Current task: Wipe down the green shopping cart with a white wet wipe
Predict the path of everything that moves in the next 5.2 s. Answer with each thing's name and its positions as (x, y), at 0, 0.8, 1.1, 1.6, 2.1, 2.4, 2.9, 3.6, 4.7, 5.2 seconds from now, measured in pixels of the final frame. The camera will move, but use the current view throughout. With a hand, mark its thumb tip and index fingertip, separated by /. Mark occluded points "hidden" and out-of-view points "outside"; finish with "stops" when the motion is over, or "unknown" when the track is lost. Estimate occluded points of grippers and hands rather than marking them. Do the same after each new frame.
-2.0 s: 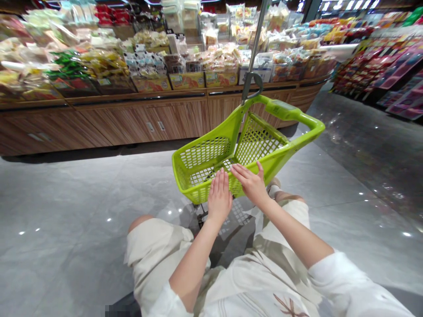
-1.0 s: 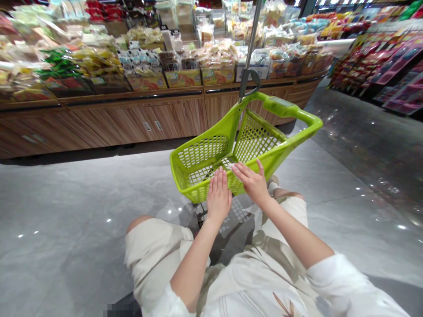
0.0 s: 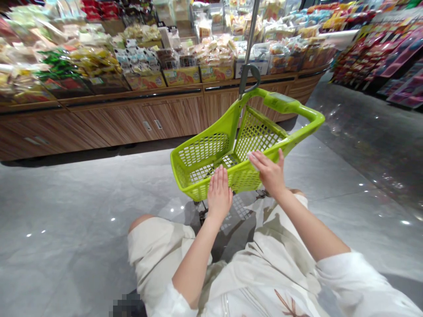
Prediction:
white wet wipe: (251, 156) (235, 164) (284, 141) (231, 166) (267, 148) (235, 166) (260, 151) (277, 141) (231, 168) (266, 148)
right hand: (262, 166)/(248, 155) (248, 175)/(232, 165) (291, 149)/(281, 137) (242, 179)/(227, 169) (273, 163)/(263, 148) (246, 179)/(231, 169) (268, 166)/(256, 152) (283, 156)/(273, 141) (241, 183)/(226, 171) (274, 164)/(262, 148)

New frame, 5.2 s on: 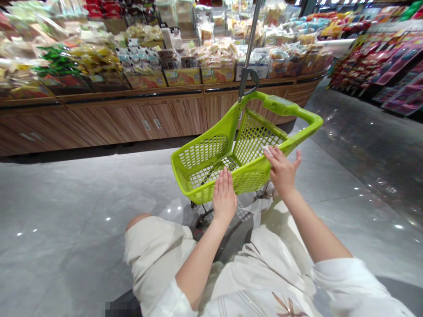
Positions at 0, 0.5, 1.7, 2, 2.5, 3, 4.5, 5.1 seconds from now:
green shopping cart: (235, 152) (236, 152) (235, 153) (234, 153) (235, 153) (234, 153) (230, 156) (218, 156)
white wet wipe: (266, 150) (271, 148) (230, 168) (269, 148) (229, 169) (259, 152) (269, 150) (240, 157)
left hand: (233, 192)/(229, 171) (231, 192)/(229, 172) (231, 193)/(228, 172) (230, 193)/(228, 172) (231, 193)/(228, 172) (232, 192)/(229, 172) (217, 187)/(213, 171) (200, 179)/(191, 169)
right hand: (273, 165)/(262, 150) (281, 163)/(268, 150) (242, 184)/(227, 170) (281, 162)/(268, 150) (241, 185)/(225, 172) (267, 168)/(256, 154) (278, 167)/(265, 152) (255, 173)/(238, 159)

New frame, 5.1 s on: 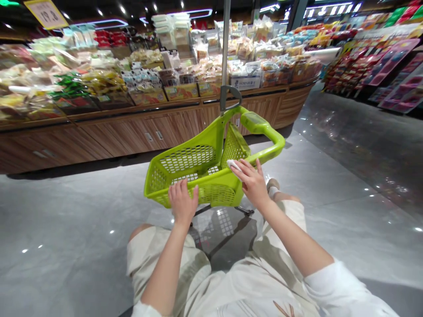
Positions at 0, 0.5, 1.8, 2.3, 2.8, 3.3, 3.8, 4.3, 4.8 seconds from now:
white wet wipe: (231, 165) (271, 148) (247, 155) (246, 156) (246, 157) (248, 157) stops
left hand: (197, 187)/(188, 178) (245, 182)/(240, 161) (255, 181)/(245, 159) (254, 182)/(245, 160) (255, 181)/(244, 160) (256, 182)/(245, 160) (257, 182)/(246, 160) stops
right hand: (246, 179)/(229, 167) (278, 162)/(265, 145) (258, 168)/(244, 156) (257, 170)/(243, 159) (255, 169)/(242, 160) (256, 169)/(243, 158) (257, 170)/(243, 159) (258, 168)/(244, 158) (263, 168)/(247, 158)

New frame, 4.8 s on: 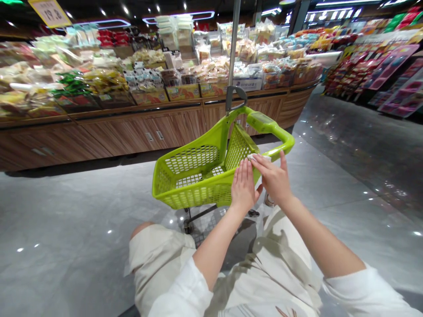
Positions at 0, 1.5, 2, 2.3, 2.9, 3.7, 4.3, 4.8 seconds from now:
white wet wipe: (252, 158) (268, 150) (276, 145) (254, 157) (257, 157) (291, 141) (260, 154) (268, 150)
right hand: (266, 169)/(250, 159) (281, 163)/(265, 151) (287, 159)/(271, 147) (267, 170)/(253, 159) (270, 169)/(255, 160) (300, 152)/(289, 139) (274, 165)/(259, 155) (279, 162)/(264, 150)

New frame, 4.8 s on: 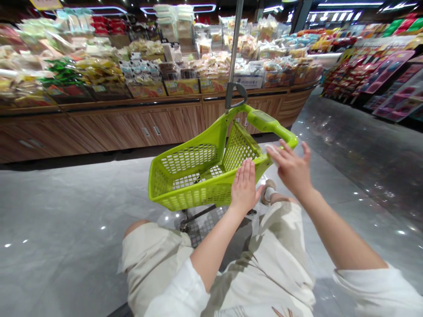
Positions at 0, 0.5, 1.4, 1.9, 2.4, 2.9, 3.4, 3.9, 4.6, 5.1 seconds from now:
green shopping cart: (217, 164) (217, 164) (216, 164) (214, 164) (212, 162) (211, 158) (217, 155) (217, 156) (217, 157) (214, 158)
white wet wipe: (269, 150) (281, 143) (281, 147) (277, 149) (278, 145) (272, 148) (274, 146) (258, 159) (258, 157) (252, 160)
left hand: (264, 185)/(252, 162) (264, 185)/(252, 162) (263, 185)/(251, 163) (259, 186)/(248, 164) (253, 185)/(242, 163) (243, 177)/(232, 156) (253, 175)/(247, 153) (256, 178)/(249, 154) stops
right hand: (280, 162)/(265, 149) (289, 158)/(276, 143) (285, 161)/(275, 146) (286, 162)/(272, 147) (282, 160)/(270, 144) (280, 166)/(270, 146) (273, 158)/(272, 148) (264, 164)/(259, 160) (262, 162)/(258, 159) (257, 166)/(252, 163)

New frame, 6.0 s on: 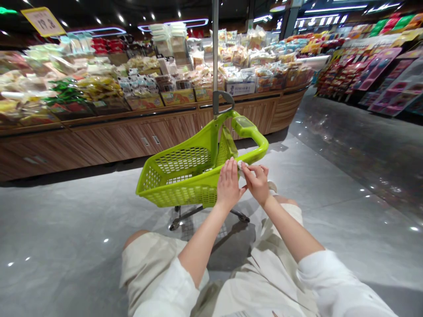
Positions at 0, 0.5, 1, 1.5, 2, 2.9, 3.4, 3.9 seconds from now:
white wet wipe: (241, 166) (239, 165) (243, 161) (250, 158) (237, 164) (238, 166) stops
right hand: (248, 172)/(242, 162) (248, 170)/(242, 162) (253, 169)/(244, 161) (259, 167)/(249, 158) (245, 174)/(236, 167) (247, 176)/(240, 167) (249, 178)/(241, 166) (250, 177)/(244, 166)

